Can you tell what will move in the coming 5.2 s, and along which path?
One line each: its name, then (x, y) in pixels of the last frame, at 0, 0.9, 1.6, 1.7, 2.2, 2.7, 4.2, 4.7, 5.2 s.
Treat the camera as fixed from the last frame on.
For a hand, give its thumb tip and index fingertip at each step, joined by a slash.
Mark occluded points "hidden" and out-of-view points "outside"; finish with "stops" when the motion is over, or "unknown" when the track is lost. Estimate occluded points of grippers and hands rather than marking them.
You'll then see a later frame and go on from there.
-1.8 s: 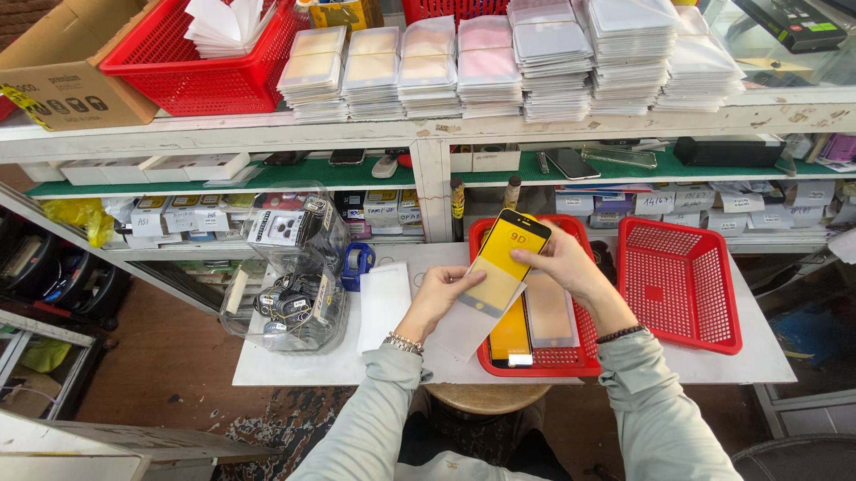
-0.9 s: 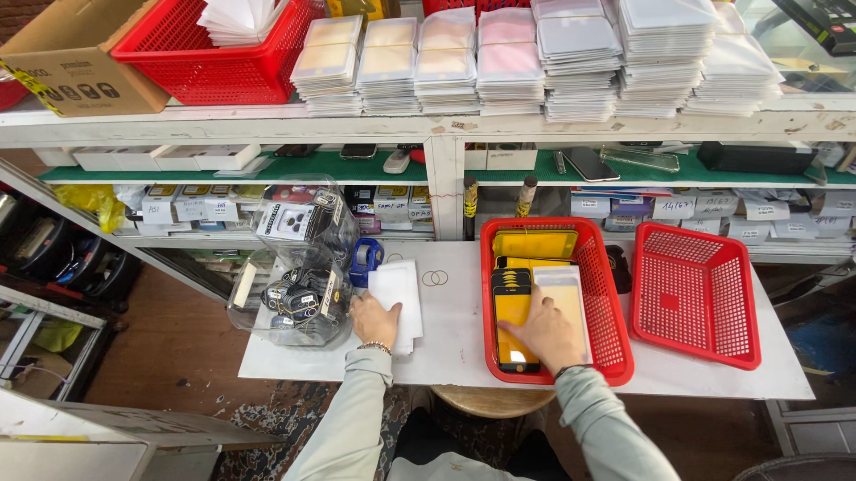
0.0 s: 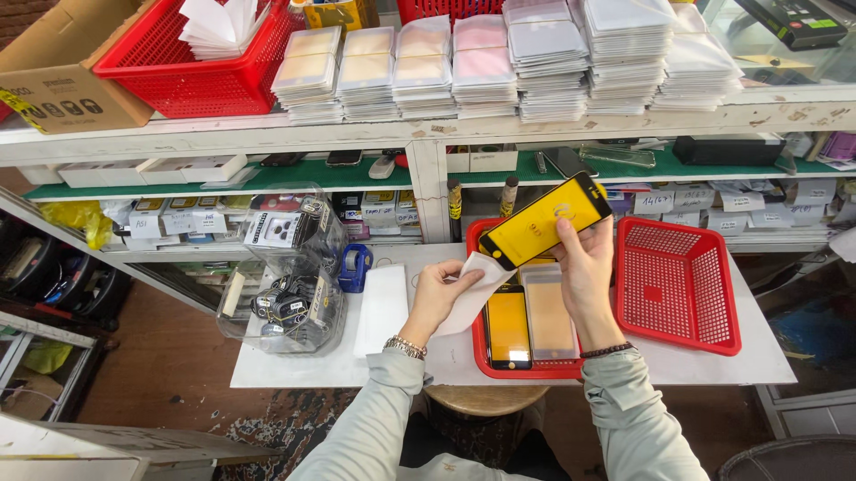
yellow and black screen protector: (544, 220) (553, 286) (548, 313) (548, 313) (548, 313) (548, 313) hidden hidden hidden
translucent white sleeve: (467, 294) (553, 285) (547, 310) (547, 310) (547, 310) (547, 310) hidden hidden hidden
yellow and black screen protector: (507, 327) (507, 327) (504, 317) (505, 315) (491, 256) (543, 200) (552, 325) stops
translucent white sleeve: (383, 310) (383, 310) (388, 301) (386, 298) (444, 260) (468, 288) (551, 325) stops
yellow and black screen protector: hidden hidden hidden hidden (505, 327) (505, 327) (505, 327) (520, 302) (570, 207)
translucent white sleeve: hidden hidden hidden hidden (380, 290) (380, 290) (385, 283) (391, 268) (471, 282)
left hand: (479, 275)/(478, 277) (454, 258)/(437, 246) (383, 292)/(369, 287) (376, 289)/(368, 287) (442, 260)/(445, 245) (473, 268)/(475, 265) (385, 268)/(346, 285) (392, 250)/(384, 251) (471, 269)/(476, 267)
right hand: (564, 220)/(581, 197) (566, 260)/(567, 240) (504, 302)/(526, 290) (507, 299)/(524, 294) (512, 248)/(510, 228) (566, 209)/(582, 178) (489, 329)/(527, 289) (519, 288)/(528, 276) (581, 216)/(585, 195)

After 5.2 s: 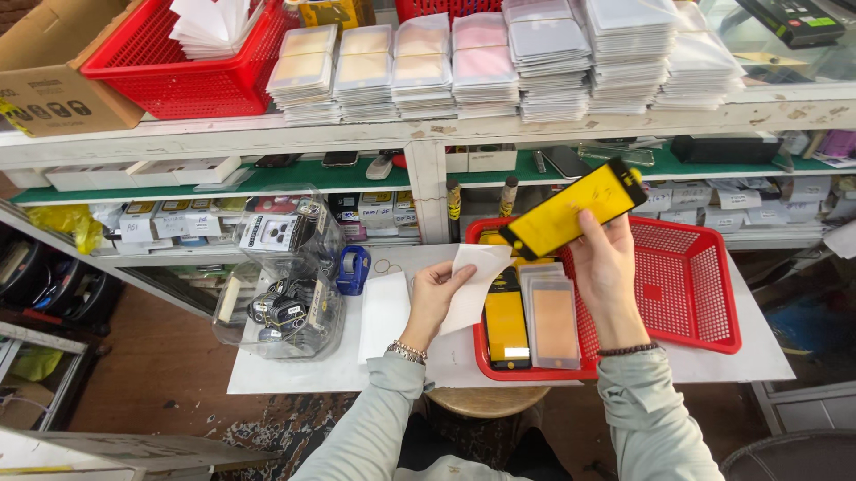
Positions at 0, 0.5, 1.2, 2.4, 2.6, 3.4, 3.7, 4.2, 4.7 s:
yellow and black screen protector: (572, 208) (537, 238) (495, 308) (553, 334) (553, 334) (553, 334) (553, 334) hidden hidden
translucent white sleeve: (472, 285) (489, 300) (495, 304) (552, 334) (552, 334) (552, 334) (552, 334) hidden hidden
yellow and black screen protector: (507, 327) (507, 327) hidden (525, 297) (525, 223) (497, 285) (538, 296) (555, 323) (555, 323)
translucent white sleeve: (385, 314) (385, 314) (385, 314) (379, 303) (424, 286) (490, 308) (538, 296) (555, 322) (555, 322)
yellow and black screen protector: hidden hidden hidden hidden (503, 326) (503, 326) (503, 326) (503, 326) (535, 237)
translucent white sleeve: hidden hidden hidden hidden hidden (382, 313) (382, 313) (388, 313) (437, 302)
left hand: (471, 270)/(475, 267) (484, 279)/(491, 278) (487, 270)/(491, 266) (368, 288)/(361, 271) (422, 265)/(423, 268) (487, 267)/(495, 265) (443, 260)/(426, 252) (389, 302)/(362, 291) (434, 273)/(436, 278)
right hand: (581, 216)/(585, 195) (548, 234)/(549, 215) (519, 272)/(520, 240) (521, 275)/(535, 262) (548, 224)/(557, 202) (512, 241)/(511, 223) (552, 268)/(548, 248) (490, 318)/(524, 279) (557, 220)/(566, 208)

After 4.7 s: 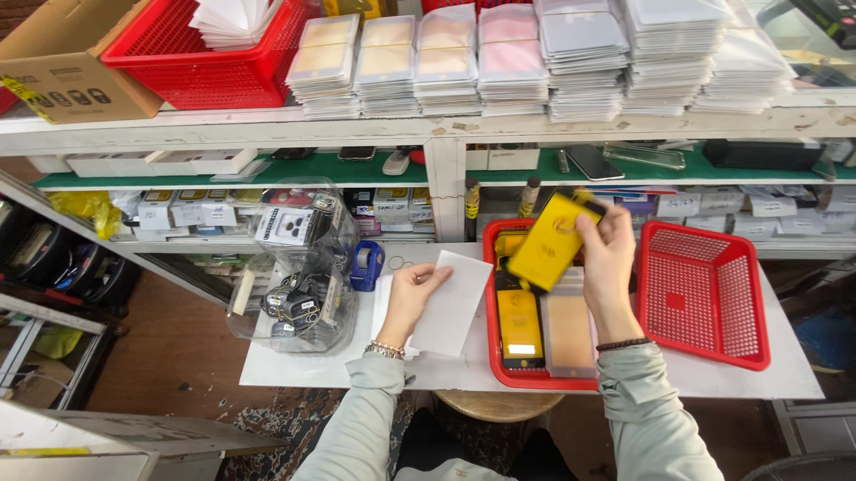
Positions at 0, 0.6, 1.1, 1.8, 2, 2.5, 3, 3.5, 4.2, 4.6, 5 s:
yellow and black screen protector: (555, 240) (567, 225) (565, 237) (566, 321) (561, 333) (561, 333) (561, 333) (561, 333) hidden hidden hidden
translucent white sleeve: (451, 303) (483, 310) (484, 313) (567, 321) (561, 332) (561, 332) (561, 332) (561, 332) hidden hidden hidden
yellow and black screen protector: (519, 325) (519, 325) (519, 325) (519, 325) (519, 325) (522, 281) (554, 221) (496, 321) (573, 332) stops
translucent white sleeve: hidden (396, 315) (396, 315) (396, 315) (401, 312) (405, 298) (474, 299) (496, 317) (573, 331) stops
yellow and black screen protector: hidden hidden hidden hidden hidden hidden (513, 317) (513, 317) (513, 317) (529, 229) (549, 207)
translucent white sleeve: hidden hidden hidden hidden hidden hidden (389, 314) (389, 314) (395, 312) (402, 298) (464, 292)
left hand: (448, 272)/(449, 276) (485, 281)/(484, 280) (488, 279)/(488, 278) (427, 277)/(398, 262) (409, 305)/(366, 289) (409, 279)/(396, 266) (478, 275)/(482, 273) (498, 271)/(505, 274) (406, 307)/(368, 290) (403, 273)/(392, 272) (470, 278)/(473, 276)
right hand: (578, 222)/(588, 210) (606, 214)/(616, 207) (604, 218)/(616, 210) (577, 278)/(570, 262) (523, 314)/(534, 271) (530, 250)/(535, 234) (606, 210)/(616, 199) (522, 264)/(523, 249) (509, 327)/(513, 260) (542, 221)/(549, 209) (601, 191)/(605, 184)

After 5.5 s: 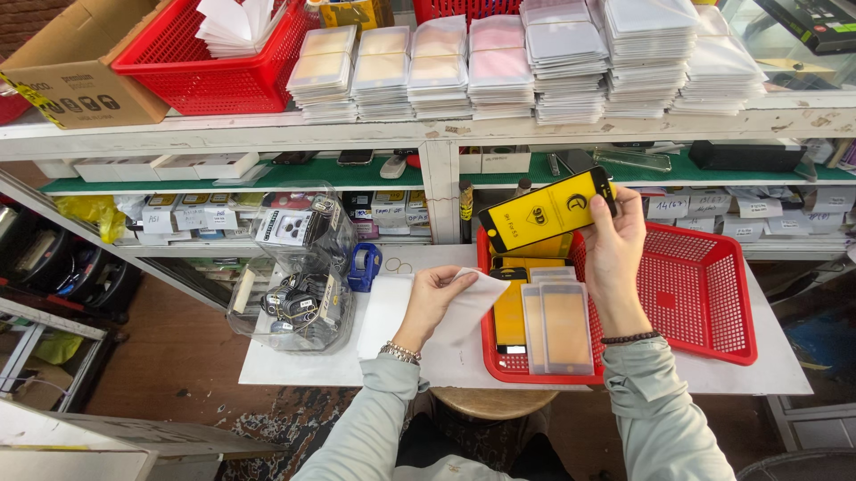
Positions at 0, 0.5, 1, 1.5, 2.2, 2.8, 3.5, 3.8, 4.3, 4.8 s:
yellow and black screen protector: (547, 210) (532, 239) (483, 315) (563, 330) (563, 330) (563, 330) (563, 330) hidden hidden hidden
translucent white sleeve: (468, 303) (476, 293) (483, 311) (563, 329) (563, 329) (563, 329) (563, 329) hidden hidden hidden
yellow and black screen protector: (508, 314) (508, 314) (508, 314) (508, 314) (518, 257) (543, 227) (492, 310) (568, 326) stops
translucent white sleeve: (384, 315) (384, 315) (384, 315) (394, 315) (399, 302) (472, 298) (492, 306) (568, 325) stops
yellow and black screen protector: hidden hidden hidden hidden (509, 310) (509, 310) (509, 310) (509, 310) (509, 294) (532, 201)
translucent white sleeve: hidden hidden hidden hidden hidden (388, 316) (388, 316) (388, 316) (394, 316) (430, 268)
left hand: (473, 278)/(478, 276) (474, 274)/(480, 270) (488, 249)/(491, 249) (404, 309)/(371, 297) (410, 286)/(397, 270) (479, 281)/(477, 283) (500, 262)/(505, 263) (413, 282)/(379, 272) (390, 308)/(370, 296) (429, 266)/(429, 267)
right hand: (592, 202)/(597, 194) (575, 216)/(578, 207) (510, 285)/(505, 262) (512, 324)/(512, 272) (531, 239)/(533, 231) (587, 199)/(589, 194) (515, 280)/(508, 258) (563, 284)/(550, 269) (507, 289)/(514, 249) (574, 191)/(580, 182)

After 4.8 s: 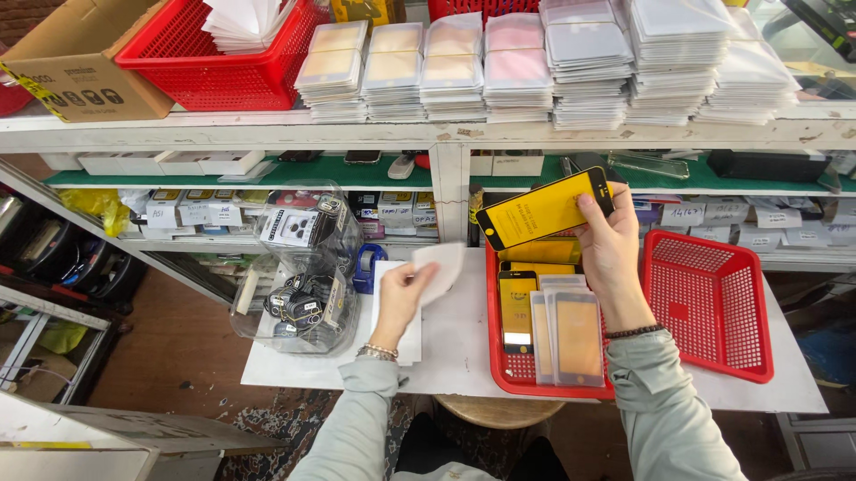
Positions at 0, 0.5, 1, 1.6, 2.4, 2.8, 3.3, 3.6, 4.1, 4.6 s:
yellow and black screen protector: (546, 208) (543, 231) (542, 257) (552, 278) (503, 312) (540, 328) (578, 337) stops
translucent white sleeve: (437, 273) (488, 304) (483, 328) (484, 335) (501, 320) (540, 328) (578, 336) stops
yellow and black screen protector: (516, 311) (516, 311) (516, 311) (516, 311) (516, 311) (516, 311) (516, 311) (524, 273) (594, 213) (575, 248)
translucent white sleeve: hidden (394, 309) (394, 309) (394, 309) (394, 309) (394, 309) (401, 308) (407, 306) (501, 298) (515, 315)
left hand: (435, 269)/(436, 269) (489, 297)/(479, 296) (490, 290)/(498, 291) (499, 307)/(502, 306) (508, 281)/(514, 284) (502, 275)/(490, 264) (412, 309)/(371, 287) (403, 289)/(389, 286) (499, 280)/(502, 278) (509, 289)/(517, 289)
right hand: (588, 197)/(594, 188) (586, 214)/(594, 204) (564, 227)/(576, 204) (551, 235)/(552, 212) (533, 270)/(533, 241) (549, 288)/(539, 268) (514, 324)/(517, 261) (529, 252)/(532, 240) (660, 197)/(662, 190) (621, 213)/(624, 202)

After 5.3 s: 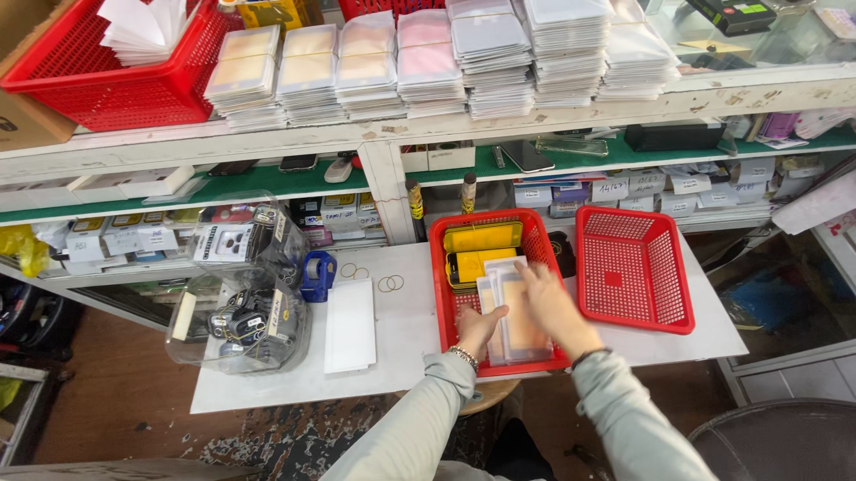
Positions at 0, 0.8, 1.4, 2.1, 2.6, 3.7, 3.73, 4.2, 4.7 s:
stack of sleeved screen protectors: (516, 313) (508, 300) (503, 292) (362, 308) (387, 310) (403, 250) (403, 250) (342, 106) (316, 53)
thin rubber band: (387, 285) (387, 285) (387, 285) (387, 285) (395, 275) (396, 249) (396, 249) (328, 106) (303, 46)
left hand: (511, 302)/(469, 300) (504, 317)/(485, 275) (505, 295)/(495, 271) (354, 298)/(364, 297) (375, 299)/(391, 298) (401, 237)/(401, 225) (401, 238)/(398, 221) (338, 154)/(320, 135) (311, 77)/(289, 71)
right hand: (528, 292)/(518, 258) (556, 287)/(544, 268) (522, 295)/(521, 274) (402, 281)/(407, 261) (397, 277)/(401, 275) (432, 259)/(429, 253) (428, 261)/(425, 252) (375, 146)/(379, 125) (397, 192)/(387, 187)

